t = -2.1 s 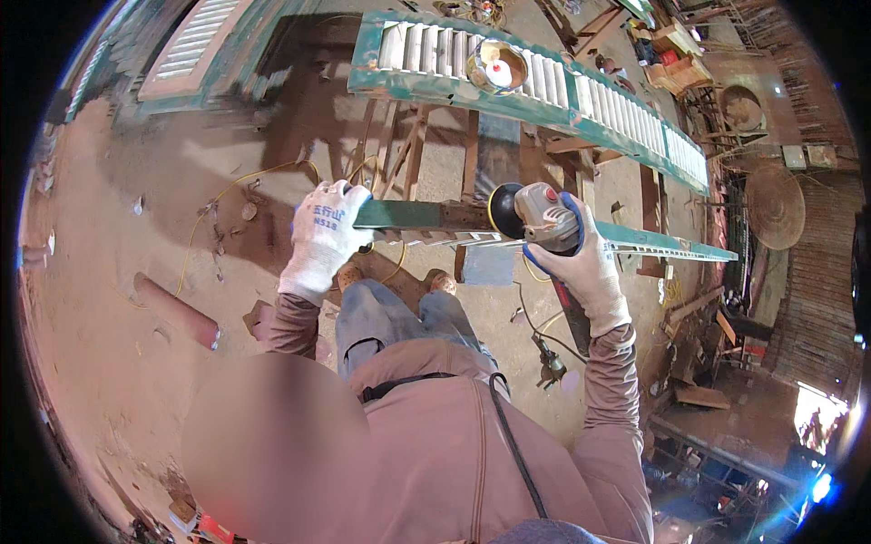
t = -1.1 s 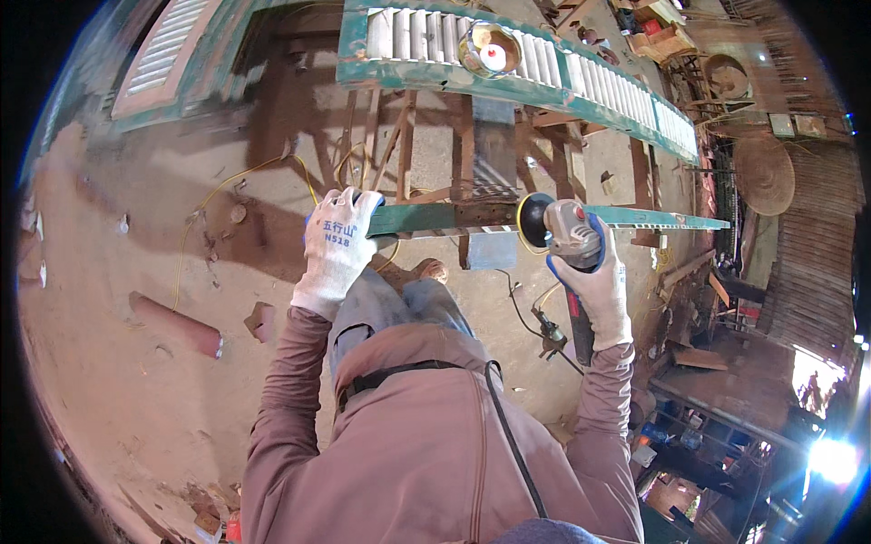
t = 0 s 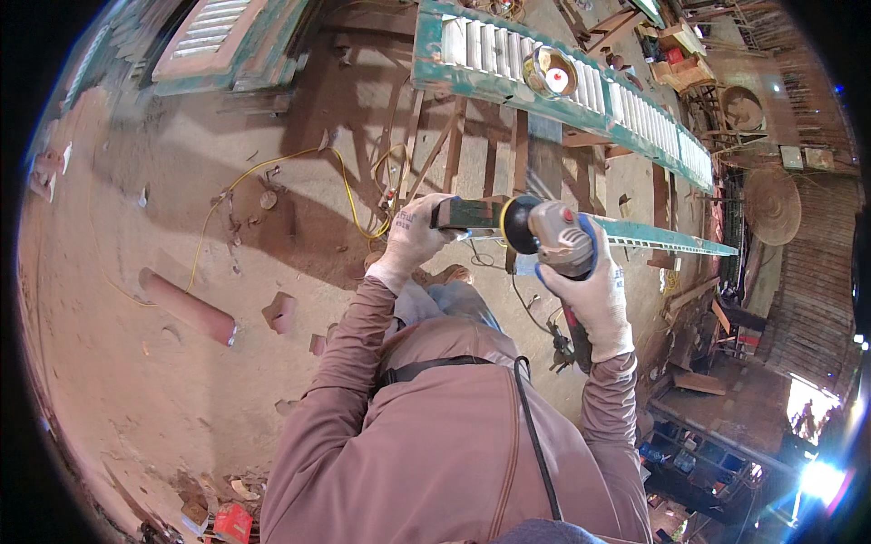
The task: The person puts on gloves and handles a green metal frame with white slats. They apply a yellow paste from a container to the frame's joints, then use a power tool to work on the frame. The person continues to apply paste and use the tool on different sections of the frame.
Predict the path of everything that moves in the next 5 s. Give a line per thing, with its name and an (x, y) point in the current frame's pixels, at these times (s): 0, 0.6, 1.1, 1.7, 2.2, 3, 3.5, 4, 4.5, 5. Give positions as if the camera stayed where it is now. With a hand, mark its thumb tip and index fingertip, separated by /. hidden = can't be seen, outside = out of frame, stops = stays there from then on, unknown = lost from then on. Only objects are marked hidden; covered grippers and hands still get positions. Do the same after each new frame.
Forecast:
angle grinder with sanding disc: (562, 248) (534, 238) (589, 245) (667, 256) (641, 241) (600, 387) (615, 400) (623, 389) (658, 352) (691, 310)
green shutter with white slats: (610, 231) (588, 229) (599, 230) (597, 231) (630, 228) (648, 235) (675, 243) (685, 242) (679, 236) (669, 248)
left hand: (459, 234)/(456, 201) (455, 230)/(455, 201) (452, 234)/(447, 202) (430, 230)/(427, 199) (407, 221)/(399, 193) (395, 145)/(381, 140) (625, 206)/(638, 192) (660, 229)/(645, 246) (671, 208)/(657, 224) (655, 241)/(644, 236)
right hand: (542, 267)/(580, 216) (508, 264)/(552, 205) (568, 260)/(607, 222) (658, 255)/(676, 245) (631, 249)/(655, 228) (618, 383)/(611, 376) (627, 413)/(621, 395) (636, 405)/(634, 388) (674, 359)/(667, 346) (703, 316)/(700, 304)

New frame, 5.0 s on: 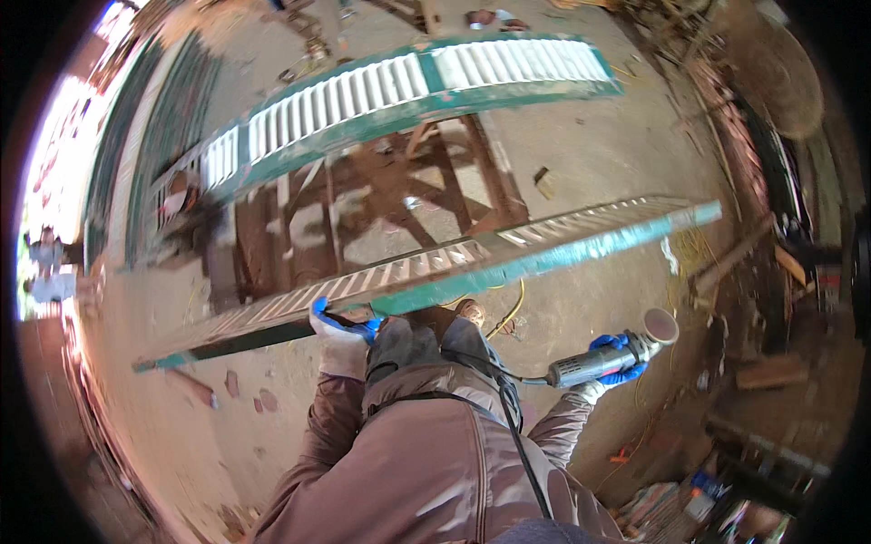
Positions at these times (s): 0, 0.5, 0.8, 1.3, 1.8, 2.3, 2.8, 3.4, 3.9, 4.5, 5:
angle grinder with sanding disc: (610, 359) (622, 312) (611, 304) (609, 286) (574, 359) (520, 366) (478, 367) (472, 345) (489, 360) hidden hidden
green shutter with white slats: (401, 282) (375, 297) (369, 294) (377, 291) (381, 289) (376, 282) (376, 282) (376, 282) (382, 272) (372, 287) (352, 283)
left hand: (321, 291)/(349, 279) (347, 338)/(364, 319) (345, 335)/(365, 314) (345, 344)/(361, 323) (350, 333)/(375, 322) (465, 384)/(472, 373) (416, 424)/(419, 415) (374, 387)/(372, 378) (272, 381)/(290, 366) (283, 391)/(302, 376) (256, 371)/(281, 361)
right hand: (646, 365)/(633, 342) (651, 288)/(640, 279) (638, 277)/(627, 269) (646, 280)/(629, 264) (604, 352)/(582, 338) (536, 354)/(530, 348) (496, 366)/(490, 360) (492, 366)/(497, 369) (532, 365)/(529, 361) (439, 266)/(465, 253) (343, 231)/(359, 227)

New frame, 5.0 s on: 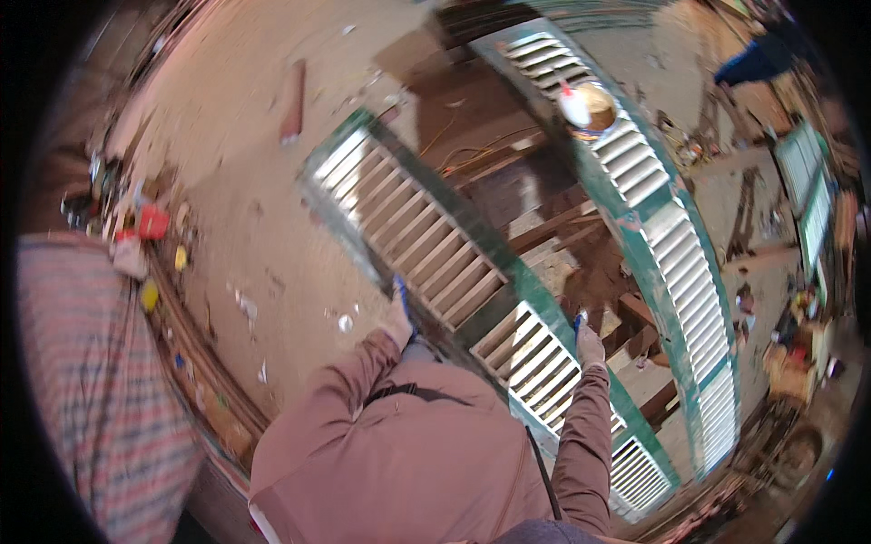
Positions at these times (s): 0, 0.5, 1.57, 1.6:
green shutter with white slats: (551, 374) (570, 353) (553, 342) (553, 342)
round paste container with a small bottle inside: (588, 109) (588, 109) (599, 120) (605, 115)
left hand: (398, 276)/(412, 284) (487, 262)/(472, 277) (371, 278)/(365, 277) (359, 267)/(354, 266)
right hand: (579, 320)/(580, 322) (614, 299)/(608, 314) (612, 141)/(603, 150) (621, 144)/(609, 151)

